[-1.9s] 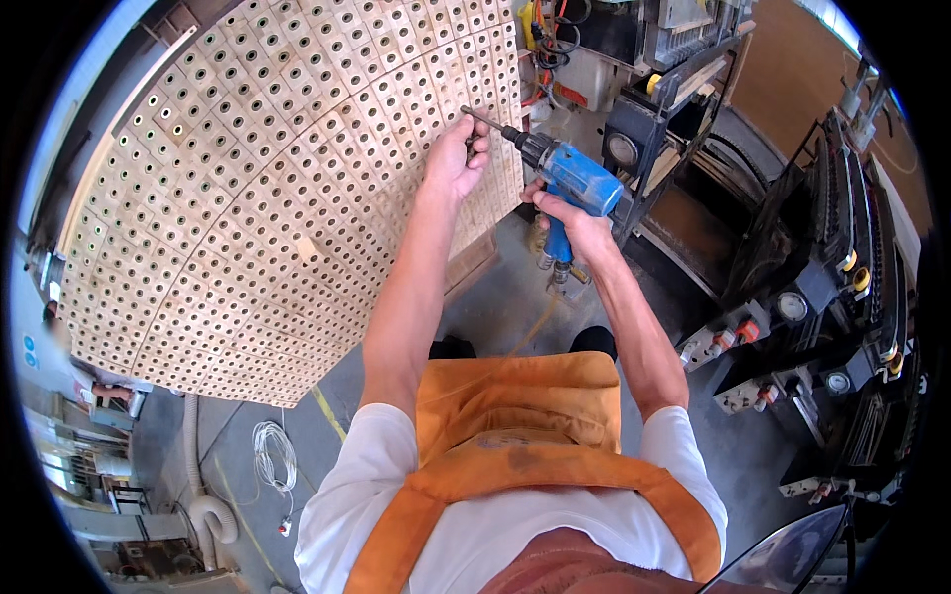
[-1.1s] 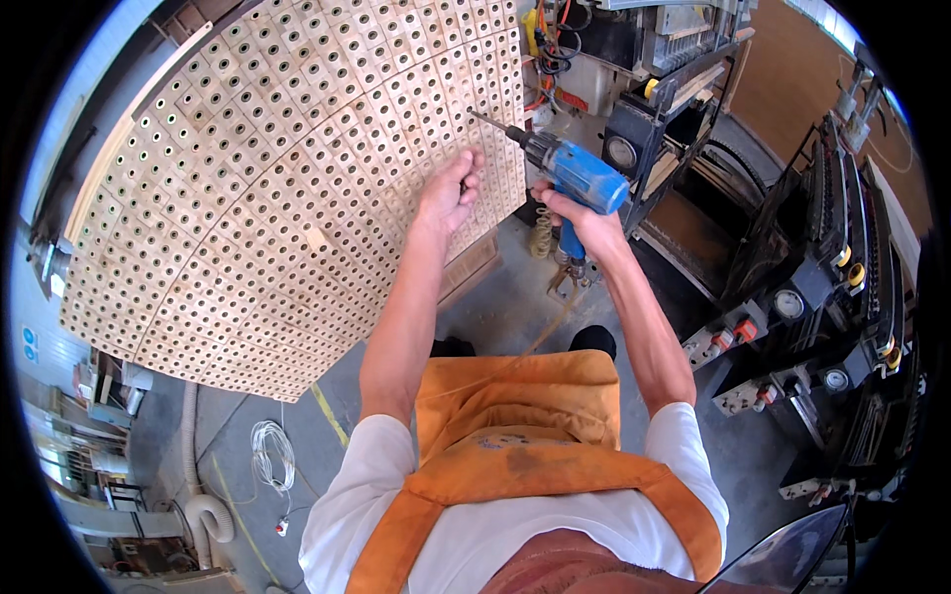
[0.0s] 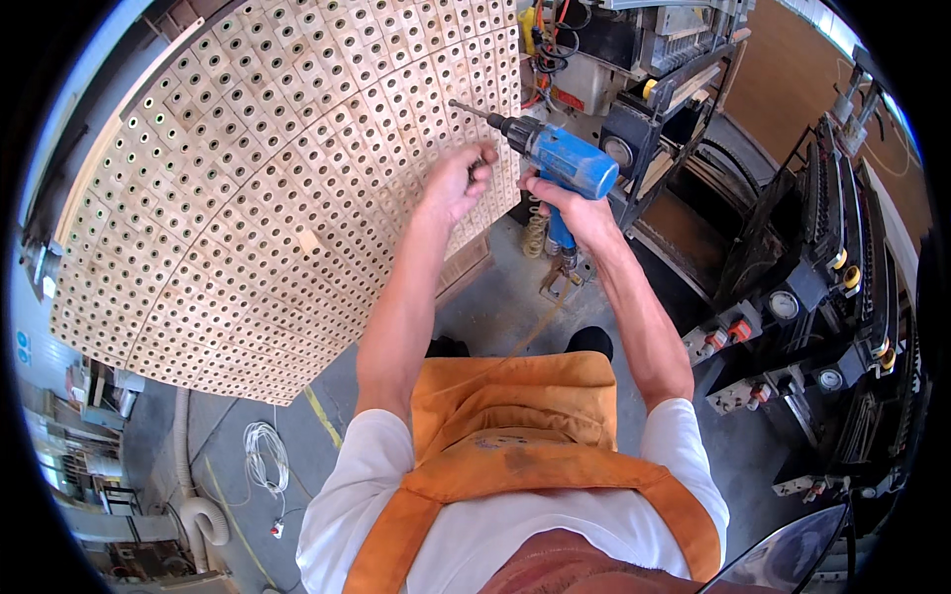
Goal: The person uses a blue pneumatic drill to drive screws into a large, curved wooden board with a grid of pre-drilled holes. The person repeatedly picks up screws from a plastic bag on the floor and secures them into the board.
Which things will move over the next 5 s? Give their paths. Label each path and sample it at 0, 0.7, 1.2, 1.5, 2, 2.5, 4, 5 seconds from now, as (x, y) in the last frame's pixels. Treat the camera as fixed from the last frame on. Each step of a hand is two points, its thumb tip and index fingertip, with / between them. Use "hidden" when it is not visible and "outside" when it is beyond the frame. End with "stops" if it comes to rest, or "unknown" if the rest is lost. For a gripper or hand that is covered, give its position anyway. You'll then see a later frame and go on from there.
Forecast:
blue pneumatic drill: (563, 162) (580, 180) (602, 203) (582, 169) (577, 152) (567, 149) (571, 143) (581, 174)
handful of small dark screws: (474, 169) (451, 180) (470, 167) (473, 137) (473, 144) (480, 229) (485, 177) (449, 162)
left hand: (477, 143)/(492, 147) (459, 144)/(471, 143) (476, 129)/(489, 133) (472, 105)/(487, 102) (478, 119)/(491, 119) (488, 199)/(500, 206) (490, 154)/(502, 157) (443, 123)/(459, 125)
right hand: (533, 182)/(530, 172) (549, 200)/(545, 185) (569, 220)/(565, 207) (549, 184)/(547, 172) (544, 172)/(543, 162) (535, 170)/(537, 158) (534, 166)/(532, 154) (548, 197)/(543, 182)

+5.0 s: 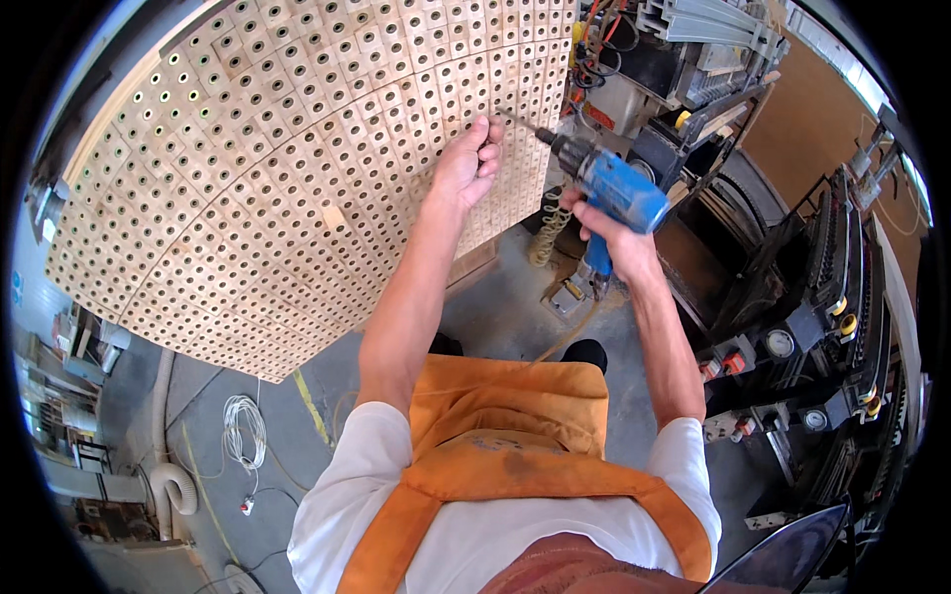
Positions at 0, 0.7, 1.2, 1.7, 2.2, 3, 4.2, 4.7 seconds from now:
blue pneumatic drill: (614, 189) (620, 162) (612, 149) (614, 146) (645, 194) (621, 155) (629, 179) (620, 354)
handful of small dark screws: (481, 157) (512, 120) (514, 196) (507, 197) (488, 144) (510, 117) (493, 321) (518, 340)
left hand: (481, 118)/(496, 122) (512, 91)/(527, 93) (527, 169)/(540, 178) (520, 160)/(529, 176) (504, 106)/(517, 110) (509, 74)/(525, 75) (502, 302)/(510, 302) (524, 321)/(532, 320)
right hand: (580, 206)/(576, 190) (586, 176)/(582, 165) (578, 164)/(579, 158) (580, 161)/(582, 153) (612, 209)/(607, 193) (582, 168)/(581, 155) (594, 194)/(594, 175) (590, 355)/(588, 343)

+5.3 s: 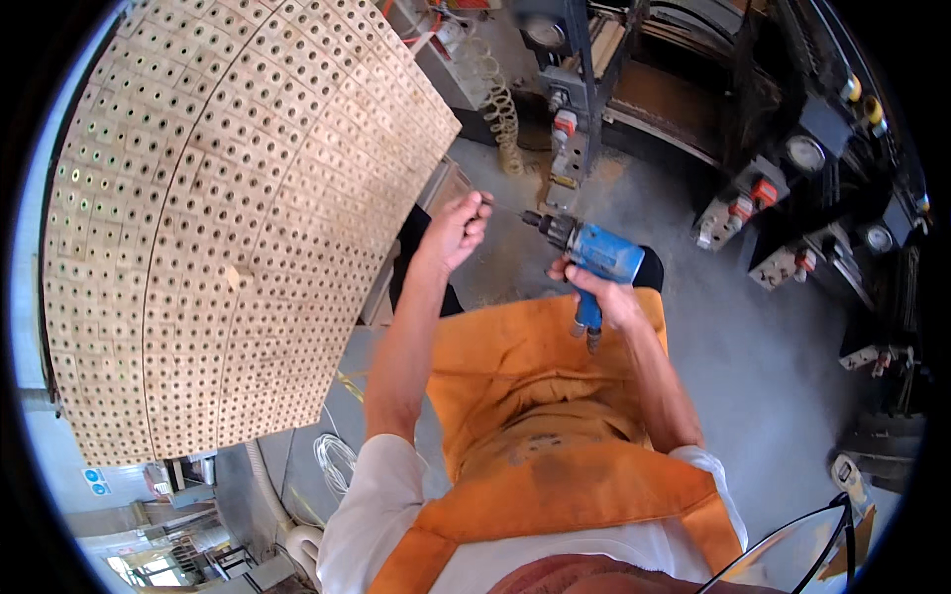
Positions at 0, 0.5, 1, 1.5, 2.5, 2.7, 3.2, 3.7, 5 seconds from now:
blue pneumatic drill: (599, 255) (553, 180) (545, 172) (546, 169) (565, 172) (566, 175) (546, 173) stops
handful of small dark screws: (468, 224) (468, 163) (465, 162) (465, 182) (459, 170) (459, 169) (462, 160) (469, 180) (473, 194)
left hand: (477, 191)/(490, 198) (465, 140)/(475, 136) (461, 139)/(468, 135) (464, 160)/(477, 165) (456, 146)/(469, 150) (458, 143)/(471, 149) (456, 137)/(465, 130) (471, 154)/(480, 156) (476, 168)/(487, 166)
right hand: (571, 269)/(567, 256) (526, 188)/(524, 184) (522, 181)/(519, 177) (522, 178)/(520, 174) (543, 189)/(538, 184) (542, 190)/(538, 185) (523, 182)/(520, 177) (515, 174)/(514, 170) (525, 172)/(518, 171)

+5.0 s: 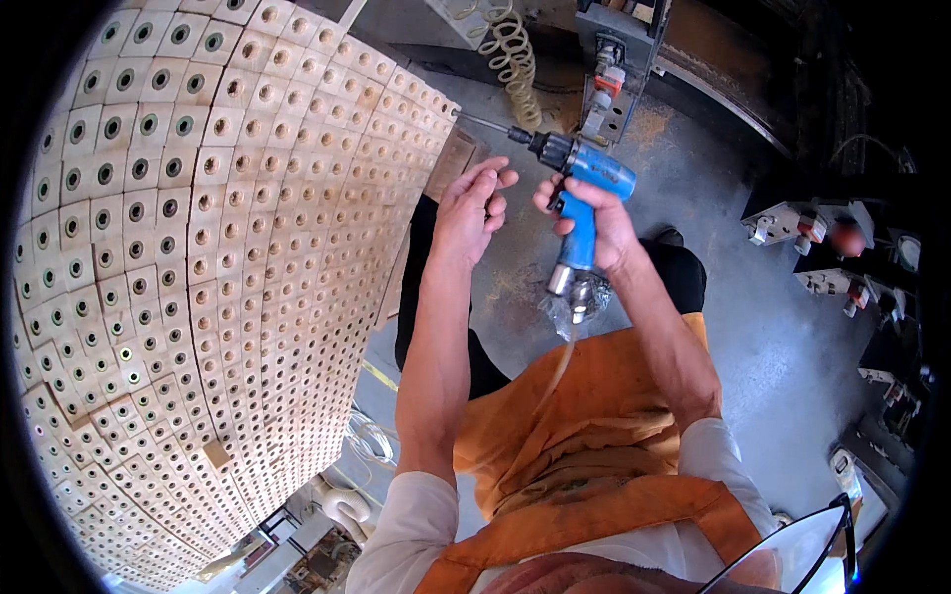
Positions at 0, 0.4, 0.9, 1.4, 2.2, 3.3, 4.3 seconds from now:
blue pneumatic drill: (590, 178) (592, 178) (593, 174) (631, 199) (603, 171) (595, 161) (625, 193)
handful of small dark screws: (486, 211) (487, 201) (475, 200) (456, 177) (467, 159) (466, 166) (437, 172)
left hand: (489, 171)/(503, 163) (483, 165)/(495, 161) (471, 167)/(484, 163) (446, 139)/(466, 141) (458, 125)/(472, 121) (459, 138)/(477, 134) (431, 142)/(447, 135)
right hand: (566, 185)/(554, 178) (564, 186)/(552, 182) (557, 188)/(551, 181) (595, 225)/(584, 210) (558, 192)/(555, 177) (554, 179)/(548, 171) (583, 216)/(574, 199)

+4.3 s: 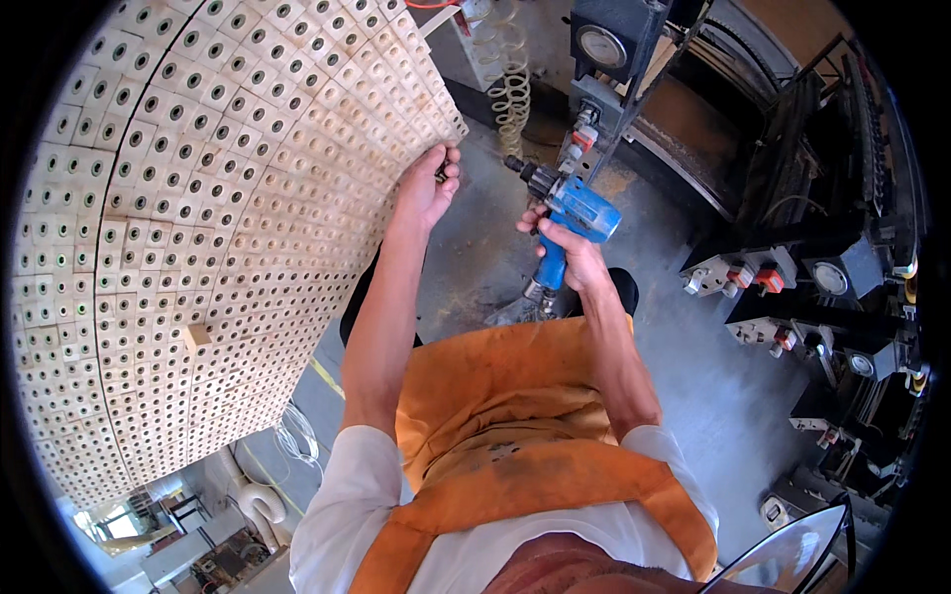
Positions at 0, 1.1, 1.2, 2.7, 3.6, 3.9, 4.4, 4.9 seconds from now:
blue pneumatic drill: (576, 209) (556, 184) (555, 184) (558, 176) (570, 195) (560, 171) (559, 170) (587, 206)
handful of small dark screws: (441, 172) (463, 174) (462, 196) (470, 187) (452, 143) (468, 160) (458, 189) (446, 166)
left hand: (444, 148)/(456, 147) (461, 146)/(477, 148) (466, 165)/(481, 169) (472, 159)/(485, 164) (450, 108)/(469, 111) (471, 134)/(481, 124) (459, 158)/(473, 167) (446, 126)/(462, 134)
right hand: (543, 220)/(538, 210) (520, 197)/(520, 187) (518, 195)/(518, 186) (518, 190)/(517, 178) (532, 207)/(531, 194) (521, 186)/(518, 173) (519, 185)/(518, 171) (549, 222)/(546, 207)

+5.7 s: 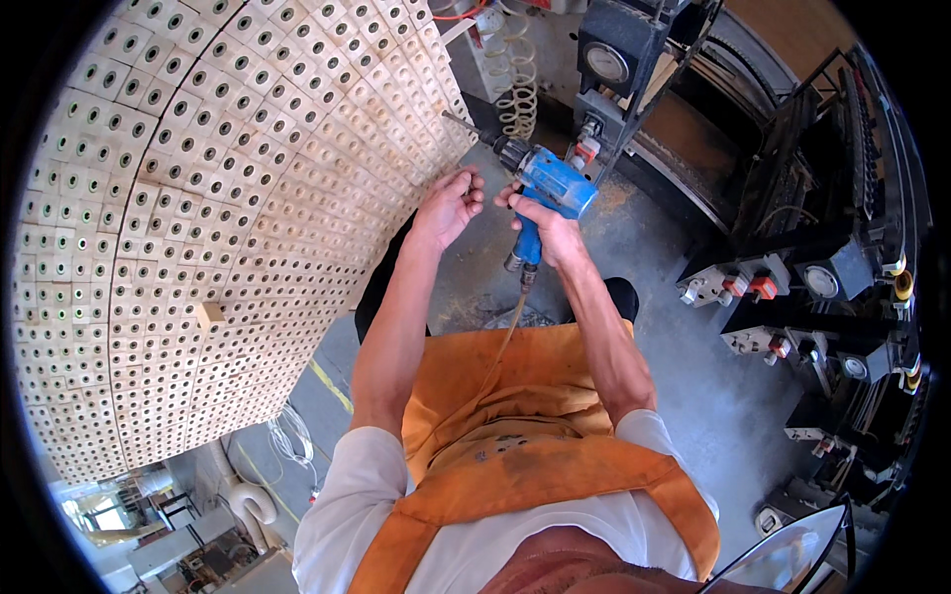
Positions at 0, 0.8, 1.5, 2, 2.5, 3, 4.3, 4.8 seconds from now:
blue pneumatic drill: (551, 183) (564, 204) (554, 189) (552, 194) (551, 195) (583, 218) (703, 219) (660, 253)
handful of small dark screws: (467, 195) (458, 155) (475, 223) (472, 241) (455, 160) (454, 148) (479, 237) (465, 294)
left hand: (466, 173)/(479, 168) (457, 129)/(471, 128) (480, 199)/(492, 199) (479, 217)/(488, 218) (449, 136)/(461, 136) (445, 122)/(457, 123) (481, 213)/(498, 215) (471, 272)/(484, 269)
right hand: (516, 197)/(513, 185) (529, 214)/(528, 202) (522, 203)/(520, 192) (518, 205)/(516, 196) (517, 206)/(513, 192) (552, 229)/(548, 208) (672, 210)/(671, 197) (629, 251)/(623, 242)

